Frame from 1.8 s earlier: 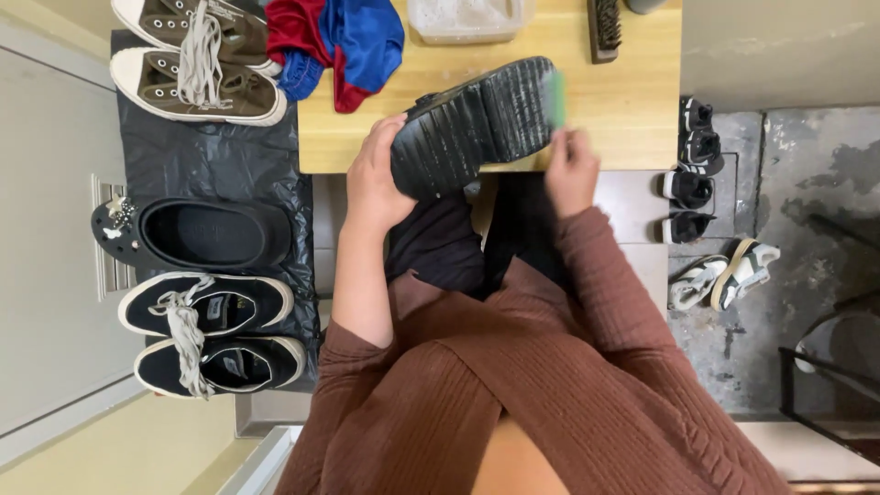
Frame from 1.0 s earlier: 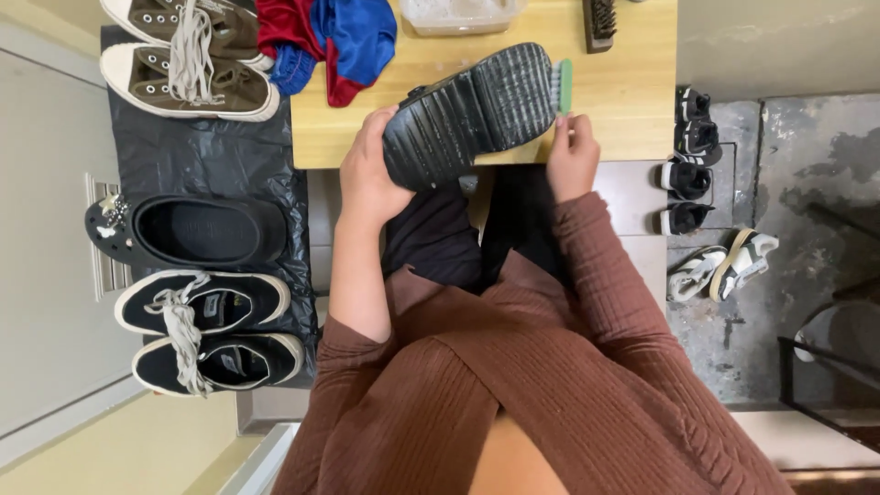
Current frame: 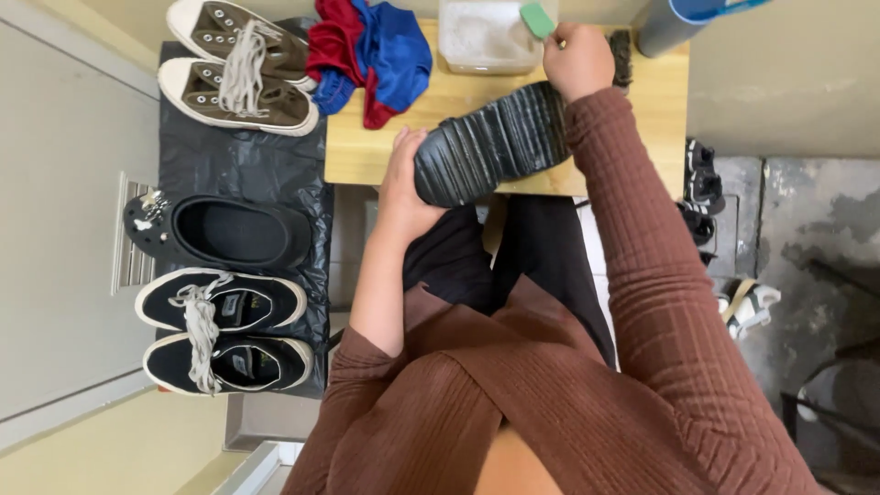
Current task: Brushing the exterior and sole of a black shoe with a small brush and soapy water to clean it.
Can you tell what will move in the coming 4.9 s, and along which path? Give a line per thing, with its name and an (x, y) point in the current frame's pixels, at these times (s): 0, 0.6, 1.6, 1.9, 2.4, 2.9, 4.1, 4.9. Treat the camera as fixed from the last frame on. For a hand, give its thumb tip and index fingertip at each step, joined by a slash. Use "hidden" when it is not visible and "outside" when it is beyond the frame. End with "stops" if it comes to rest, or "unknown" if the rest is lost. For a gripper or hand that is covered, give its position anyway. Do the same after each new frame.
small green brush: (540, 25) (543, 31) (501, 113) (502, 114) (467, 170) (490, 177) (454, 163) (505, 166)
left hand: (458, 191)/(423, 134) (452, 188)/(424, 131) (472, 200)/(445, 128) (469, 199)/(443, 125) (465, 201)/(436, 125) (464, 196)/(430, 123) (463, 200)/(444, 139) (465, 191)/(439, 122)
right hand: (549, 40)/(551, 50) (555, 49)/(557, 57) (513, 141)/(512, 159) (512, 145)/(514, 158) (486, 196)/(494, 228) (508, 205)/(511, 232) (472, 197)/(479, 219) (515, 200)/(518, 220)

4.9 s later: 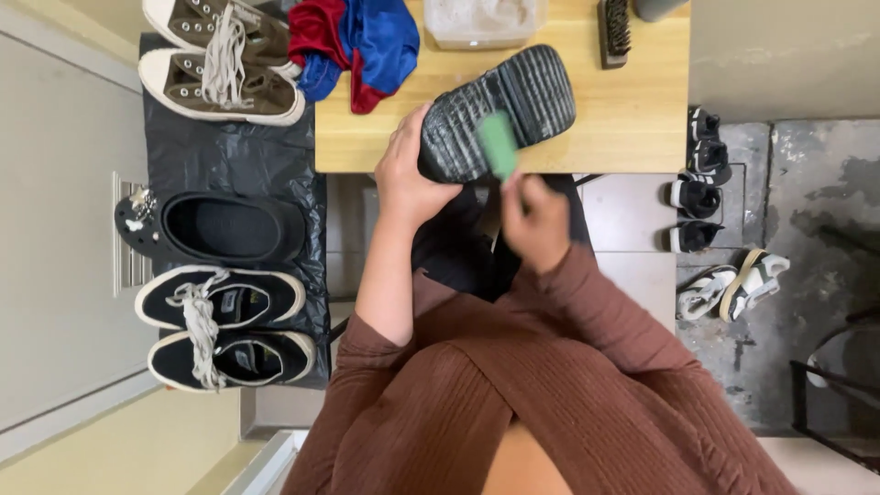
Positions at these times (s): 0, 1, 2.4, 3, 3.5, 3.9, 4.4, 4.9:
small green brush: (499, 147) (572, 71) (488, 125) (494, 94) (472, 164) (519, 155) (582, 119) (539, 137)
right hand: (511, 182)/(515, 203) (576, 96)/(571, 108) (495, 158)/(495, 173) (506, 130)/(508, 143) (493, 189)/(502, 222) (534, 185)/(537, 211) (586, 144)/(581, 157) (541, 170)/(543, 185)

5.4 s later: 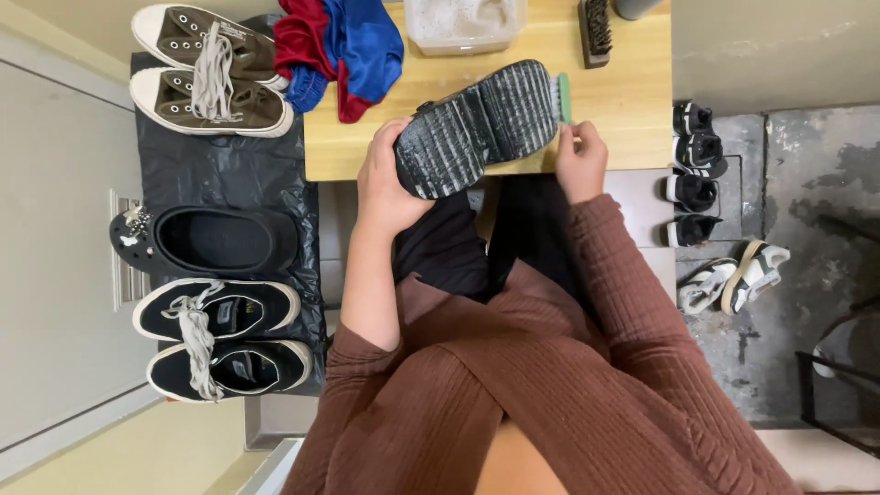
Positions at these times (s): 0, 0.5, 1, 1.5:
small green brush: (564, 103) (525, 92) (575, 105) (571, 97)
left hand: (434, 188)/(407, 125) (428, 186)/(420, 134) (412, 177)/(436, 137) (410, 190)/(378, 106)
right hand: (567, 126)/(563, 136) (531, 125)/(530, 141) (583, 124)/(581, 135) (579, 127)/(578, 137)

